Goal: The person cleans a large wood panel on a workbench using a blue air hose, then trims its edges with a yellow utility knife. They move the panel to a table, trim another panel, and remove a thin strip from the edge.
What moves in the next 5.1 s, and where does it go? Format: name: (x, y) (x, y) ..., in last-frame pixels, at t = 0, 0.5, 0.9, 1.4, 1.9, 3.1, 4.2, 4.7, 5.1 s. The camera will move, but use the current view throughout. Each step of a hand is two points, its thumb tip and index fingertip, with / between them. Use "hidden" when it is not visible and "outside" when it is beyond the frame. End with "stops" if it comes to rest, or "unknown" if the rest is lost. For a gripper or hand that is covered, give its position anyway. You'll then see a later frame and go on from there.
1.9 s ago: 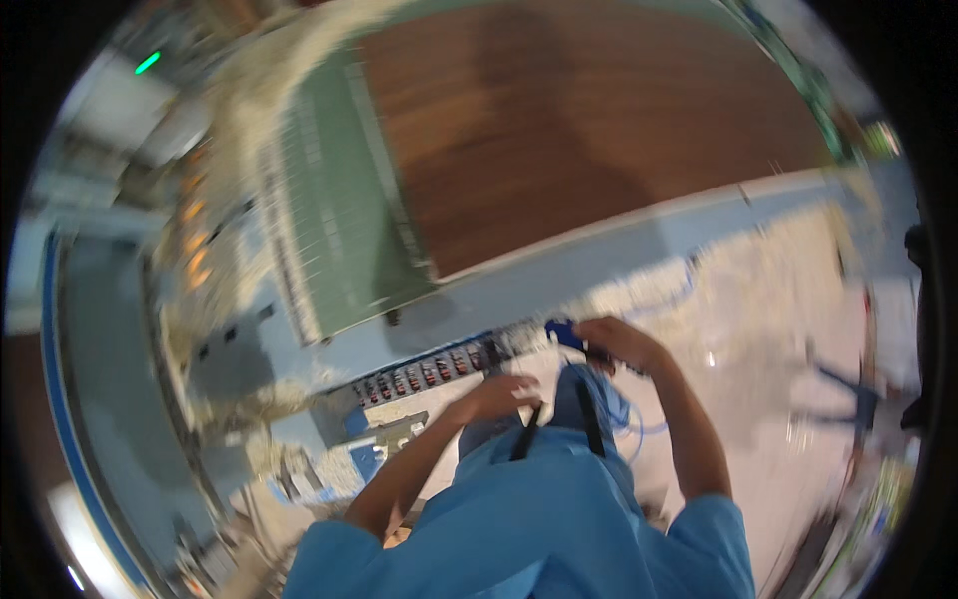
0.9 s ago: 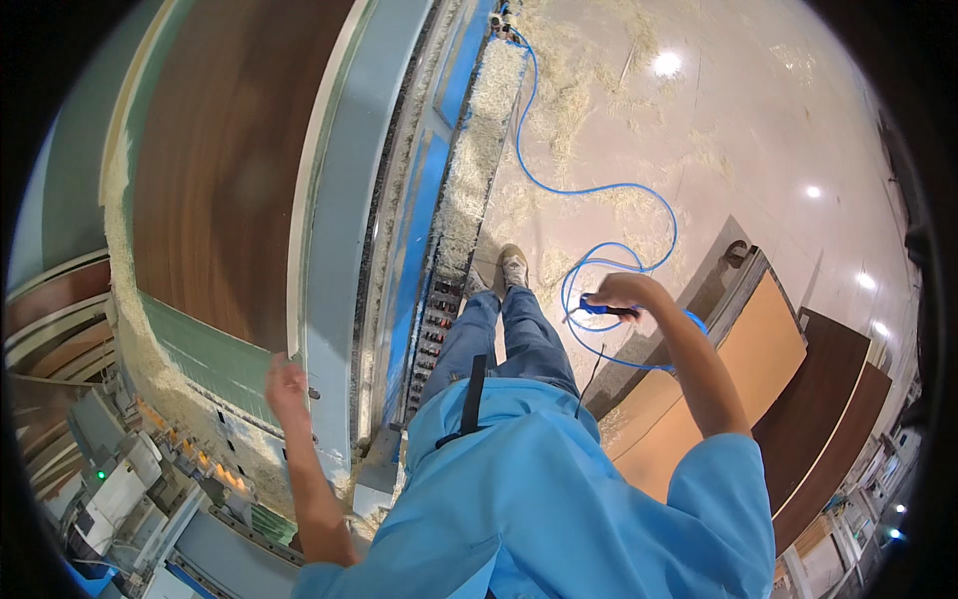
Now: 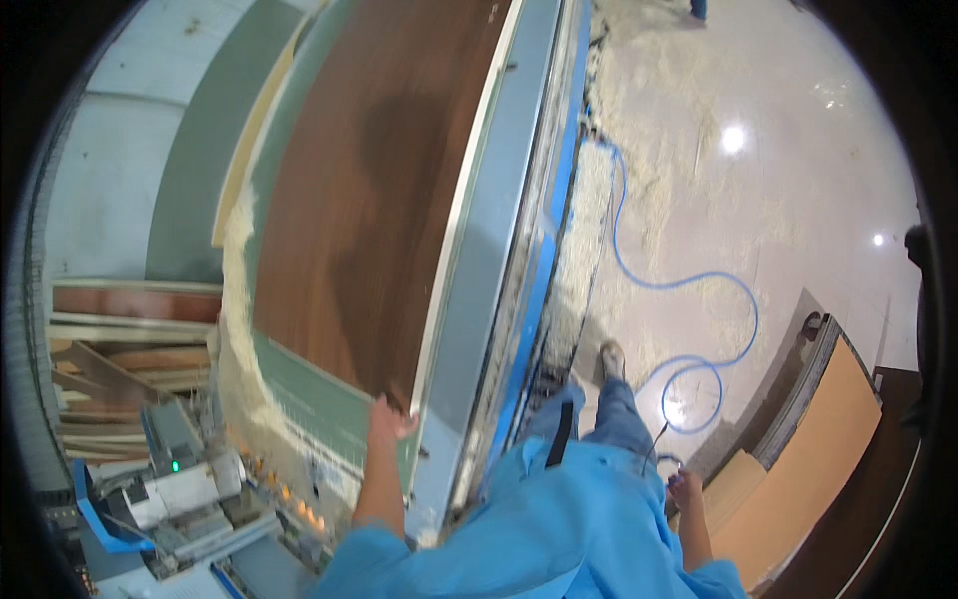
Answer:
blue air gun with hose: (677, 475) (673, 401) (660, 411) stops
yellow utility knife: hidden hidden hidden hidden hidden (737, 45) (554, 10) (499, 61) (493, 72)
left hand: (381, 393)/(396, 395) (389, 385)/(406, 386) (389, 385)/(405, 385) (469, 365)/(455, 362) (585, 300)/(579, 303) (736, 70)/(724, 50) outside (644, 35)/(648, 51) (652, 49)/(656, 63)
right hand: (683, 464)/(679, 470) (674, 395)/(672, 396) (653, 390)/(649, 391) (656, 482)/(651, 486) (737, 384)/(727, 387) (741, 36)/(734, 50) (554, 3)/(563, 7) (505, 52)/(493, 60) (495, 58)/(482, 73)

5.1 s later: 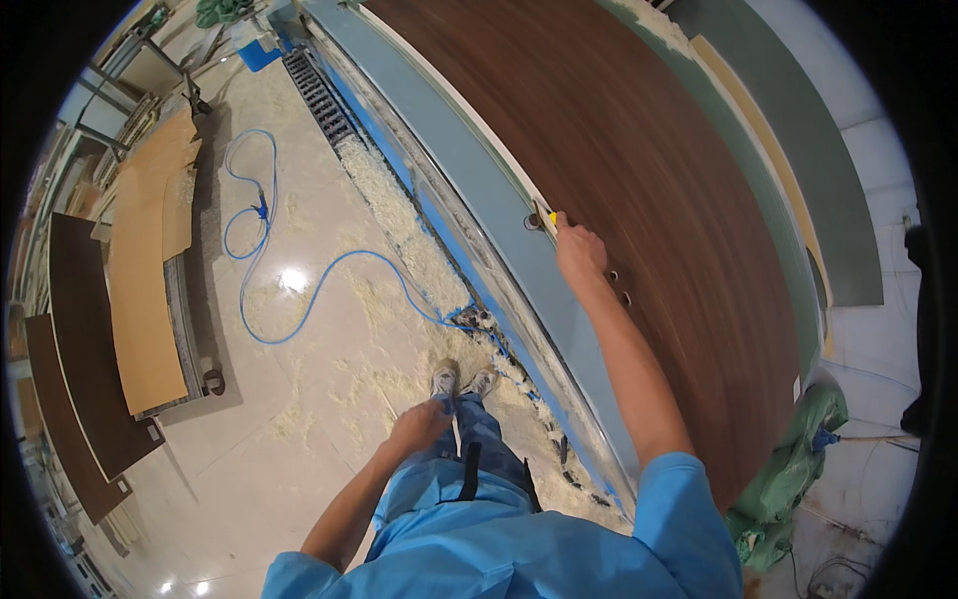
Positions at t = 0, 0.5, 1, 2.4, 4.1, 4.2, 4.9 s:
yellow utility knife: (552, 220) (577, 266) (621, 352) (600, 318) (663, 471) (664, 474) (676, 513)
left hand: (450, 419)/(439, 409) (447, 380)/(441, 371) (403, 458)/(401, 456) (529, 427)/(529, 428) (556, 278)/(544, 288) (554, 278)/(543, 288) (500, 238)/(502, 251)
right hand: (567, 237)/(564, 215) (590, 287)/(589, 263) (631, 378)/(631, 349) (613, 350)/(607, 317) (664, 493)/(666, 465) (664, 495)/(667, 468) (676, 531)/(678, 508)

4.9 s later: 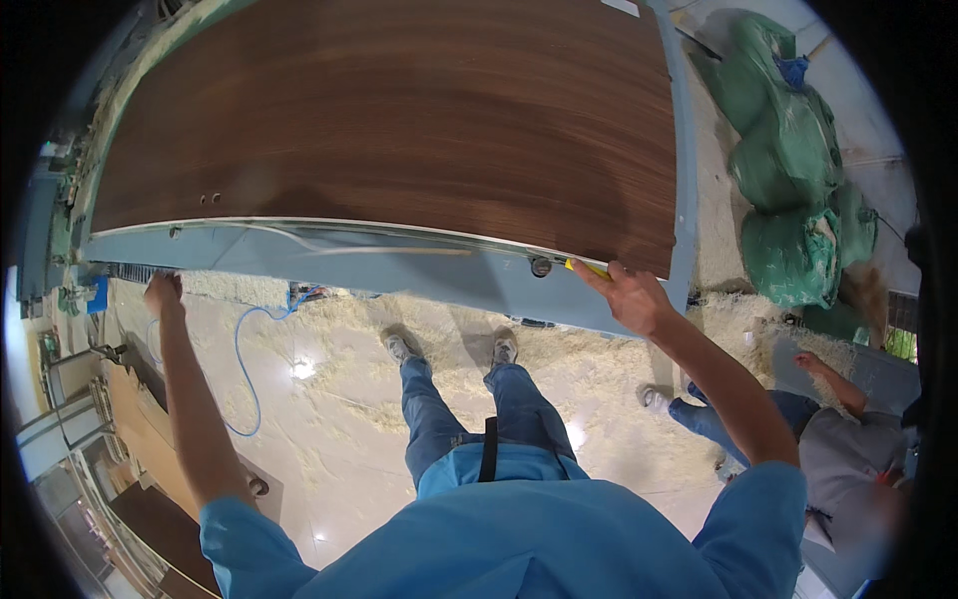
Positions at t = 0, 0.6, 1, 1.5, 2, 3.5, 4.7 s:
yellow utility knife: (584, 270) (612, 352) (454, 348) (259, 255) (202, 220) (243, 275) (205, 301)
thin pale edge strip: (311, 247) (252, 256) (213, 264) (213, 264) (230, 255) (269, 402) hidden
left hand: (158, 270)/(167, 271) (323, 551)/(328, 553) (376, 530)/(380, 533) (254, 327)/(246, 319) (240, 239)/(234, 235) (262, 457)/(264, 458) (132, 328)/(137, 327)
right hand: (619, 293)/(576, 262) (615, 367)/(615, 337) (471, 365)/(456, 334) (274, 268)/(254, 244) (215, 221)/(204, 210) (246, 287)/(252, 279) (205, 307)/(212, 308)

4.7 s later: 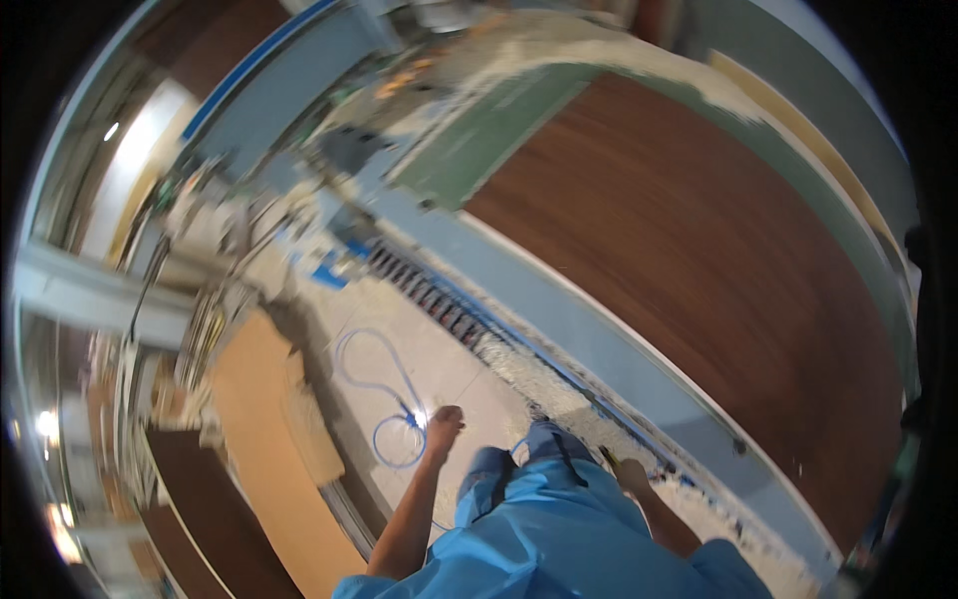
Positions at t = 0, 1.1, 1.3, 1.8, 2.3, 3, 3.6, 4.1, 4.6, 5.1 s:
yellow utility knife: (609, 458) (500, 563) outside outside outside (858, 535) (875, 491) (877, 483) stops
left hand: (457, 410)/(458, 409) (636, 481)/(636, 478) (622, 516)/(620, 510) (673, 506)/(667, 502) (831, 531)/(828, 528) (862, 499)/(868, 484) (857, 505)/(865, 490) unknown
right hand: (612, 469)/(615, 472) (502, 565)/(501, 560) outside/(583, 598) outside outside (850, 547)/(856, 539) (868, 503)/(873, 495) (871, 494)/(875, 485) stops

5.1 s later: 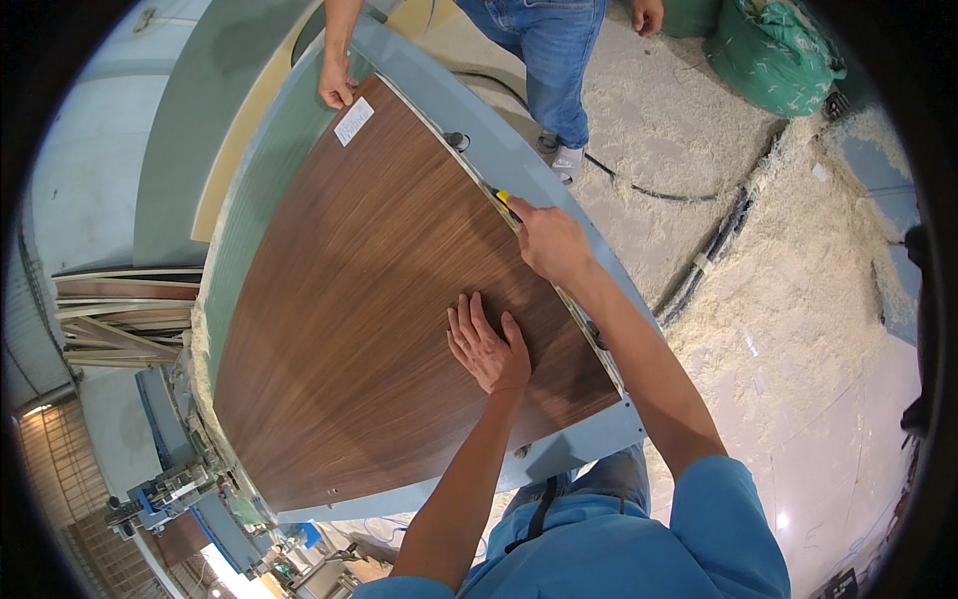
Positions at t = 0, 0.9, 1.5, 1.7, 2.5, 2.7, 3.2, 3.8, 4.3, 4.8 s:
yellow utility knife: (504, 199) (568, 290) (547, 249) (542, 245) (550, 261) (561, 276) (589, 303) (548, 257) (550, 260) (552, 263)
right hand: (526, 228)/(514, 203) (590, 327)/(578, 295) (572, 285)/(561, 251) (565, 274)/(554, 245) (577, 299)/(562, 264) (583, 314)/(570, 280) (607, 345)/(600, 304) (569, 292)/(561, 262) stops

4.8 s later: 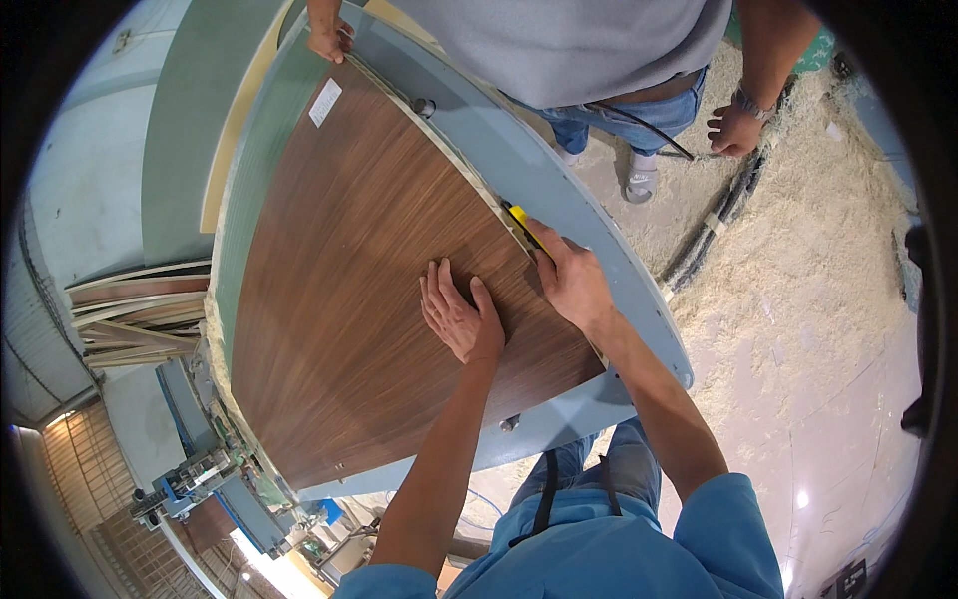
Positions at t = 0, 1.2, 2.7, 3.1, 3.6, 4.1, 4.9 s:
yellow utility knife: (519, 219) (538, 241) (526, 221) (527, 222) (546, 249) (572, 286) (616, 338)
right hand: (543, 254)/(532, 219) (566, 282)/(553, 246) (552, 256)/(539, 225) (556, 258)/(541, 227) (576, 290)/(560, 256) (600, 327)/(585, 292) (619, 367)/(630, 339)

